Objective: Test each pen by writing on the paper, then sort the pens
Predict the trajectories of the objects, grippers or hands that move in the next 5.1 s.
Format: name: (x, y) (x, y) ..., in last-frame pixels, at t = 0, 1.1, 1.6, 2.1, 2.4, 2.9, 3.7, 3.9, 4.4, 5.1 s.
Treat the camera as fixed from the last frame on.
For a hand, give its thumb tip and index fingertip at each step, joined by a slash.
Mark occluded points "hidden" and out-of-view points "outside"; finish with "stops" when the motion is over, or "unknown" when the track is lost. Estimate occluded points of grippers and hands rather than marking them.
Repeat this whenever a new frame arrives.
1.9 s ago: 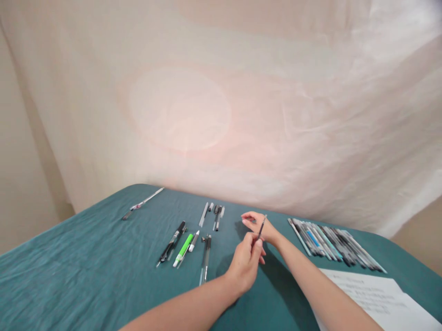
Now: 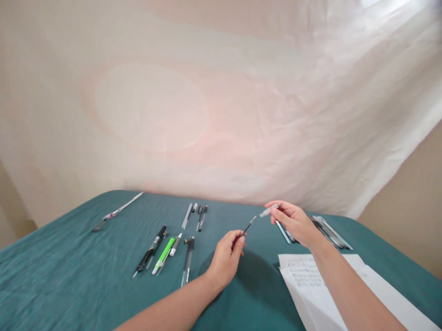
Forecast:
frosted pen grip section: (267, 211) (262, 218) (254, 224) (255, 226) (252, 227) (252, 228) (254, 233) (254, 231) (253, 232) (254, 227)
left hand: (243, 239)/(247, 237) (245, 241)/(250, 241) (246, 242)/(250, 243) (244, 242)/(250, 244) (244, 241)/(249, 243) (244, 241)/(249, 244) (245, 244)/(250, 246) (245, 243)/(250, 244) (245, 245)/(251, 244) (249, 242)/(255, 248)
right hand: (273, 210)/(267, 207) (262, 219)/(258, 218) (254, 228)/(251, 226) (249, 230)/(252, 236) (258, 222)/(251, 220) (260, 221)/(254, 221) (258, 223)/(265, 236) (260, 222)/(261, 233) (260, 226)/(261, 233) (262, 221)/(251, 221)

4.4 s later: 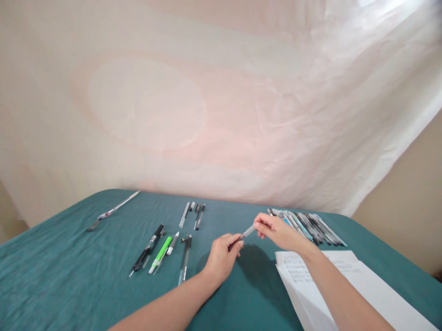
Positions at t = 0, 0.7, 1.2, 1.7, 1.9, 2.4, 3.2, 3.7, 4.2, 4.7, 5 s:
clear gray retractable pen: (241, 237) (244, 238) (246, 243) (235, 236) (234, 234) (238, 234) (239, 235) (240, 236) (257, 247) (388, 261) (392, 271)
left hand: (243, 243)/(248, 242) (246, 240)/(252, 246) (252, 243)/(255, 245) (232, 227)/(240, 231) (233, 227)/(241, 231) (238, 231)/(244, 233) (239, 232)/(246, 234) (240, 232)/(246, 234) (257, 244)/(264, 256) (310, 321)/(322, 304) outside/(319, 302)
right hand: (257, 225)/(258, 231) (259, 219)/(248, 219) (253, 217)/(245, 222) (247, 260)/(236, 224) (247, 266)/(233, 227) (248, 270)/(234, 227) (250, 268)/(235, 229) (250, 270)/(235, 228) (261, 240)/(247, 232) (355, 252)/(351, 254) (361, 265)/(360, 267)

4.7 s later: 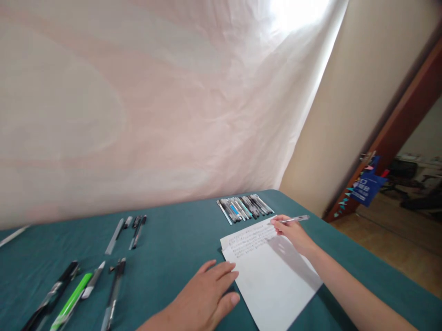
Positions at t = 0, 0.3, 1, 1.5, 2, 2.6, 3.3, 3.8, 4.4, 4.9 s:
clear gray retractable pen: (290, 221) (294, 227) (294, 230) (295, 229) (295, 231) (294, 231) (295, 231) (298, 230) (251, 263) (224, 264)
right hand: (273, 222)/(272, 224) (279, 229)/(279, 231) (280, 232)/(284, 238) (281, 233)/(285, 238) (280, 233)/(284, 238) (281, 233)/(284, 238) (281, 234)/(285, 238) (282, 232)/(286, 238) (236, 250)/(236, 249) (212, 249)/(215, 247)

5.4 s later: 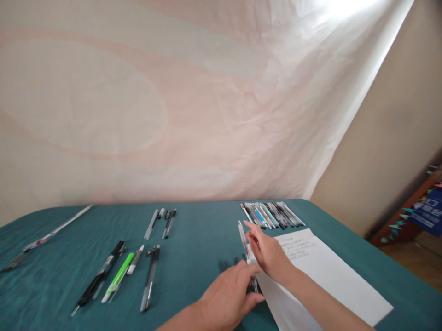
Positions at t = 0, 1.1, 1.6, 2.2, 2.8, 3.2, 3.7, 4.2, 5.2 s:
clear gray retractable pen: (249, 257) hidden (295, 216) hidden hidden hidden hidden hidden hidden
clear pen with black grip: (170, 223) (170, 223) (170, 223) (170, 223) (171, 224) (185, 229) (215, 230) (229, 235) (235, 244)
thin ink refill: hidden hidden hidden hidden hidden hidden (208, 237) (240, 231) (259, 212)
left hand: (261, 301)/(263, 279) (252, 300)/(259, 274) (251, 300)/(257, 277) (226, 263)/(223, 260) (169, 235)/(174, 237) (176, 240)/(183, 235) (204, 247)/(209, 241) (227, 257)/(231, 248) (227, 261)/(235, 252)

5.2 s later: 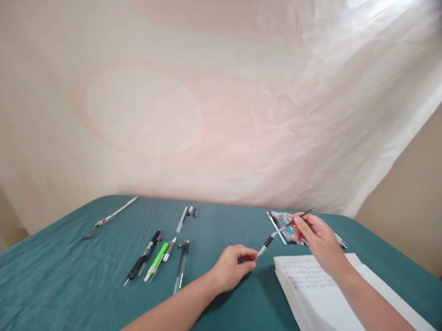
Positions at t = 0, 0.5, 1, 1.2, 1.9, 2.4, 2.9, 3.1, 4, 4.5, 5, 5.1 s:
clear pen with black grip: (262, 251) (260, 245) (240, 234) (230, 230) (233, 231) (234, 229) (241, 229) (249, 233) (256, 241) stops
thin ink refill: (293, 222) (266, 230) hidden hidden hidden hidden hidden hidden hidden hidden hidden hidden
small silver pen tip cone: hidden (195, 215) (195, 215) (195, 215) (194, 220) (215, 230) (243, 219) (257, 214) (263, 219) (264, 221) stops
left hand: (254, 267)/(263, 259) (257, 266)/(261, 259) (247, 250)/(247, 247) (238, 245)/(240, 244) (238, 246)/(240, 244) (238, 244)/(241, 243) (244, 247)/(246, 244) (249, 250)/(250, 247) (255, 258)/(257, 253) (254, 258)/(257, 253) (254, 259)/(257, 257) (254, 260)/(257, 257)
right hand: (298, 220)/(292, 223) (277, 238)/(269, 239) (232, 228)/(229, 229) (209, 222)/(199, 218) (200, 226)/(194, 224) (218, 232)/(217, 235) (247, 236)/(245, 240) (259, 217)/(257, 215) (266, 219)/(261, 215) (266, 222)/(261, 218) (267, 226)/(262, 222) (268, 227)/(262, 222)

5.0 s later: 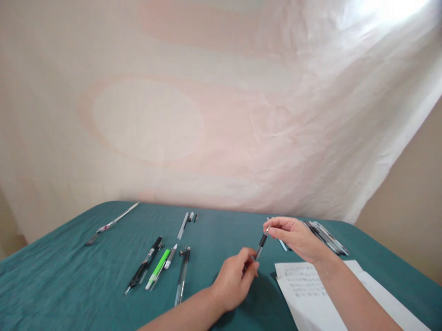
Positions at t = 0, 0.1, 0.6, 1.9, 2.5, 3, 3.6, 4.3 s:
clear pen with black grip: (260, 247) (261, 248) (257, 245) (257, 246) (256, 246) (252, 240) (382, 277) (381, 276)
left hand: (257, 266)/(260, 263) (257, 266)/(260, 264) (255, 262)/(258, 258) (257, 262)/(258, 260) (258, 263)/(258, 260) (257, 255)/(254, 251) outside/(299, 300) (287, 330)/(297, 301)
right hand: (269, 232)/(264, 228) (270, 233)/(263, 228) (268, 230)/(263, 227) (266, 225)/(259, 226) (263, 226)/(256, 227) (257, 241)/(247, 231) (372, 276)/(365, 262) (371, 272)/(364, 256)

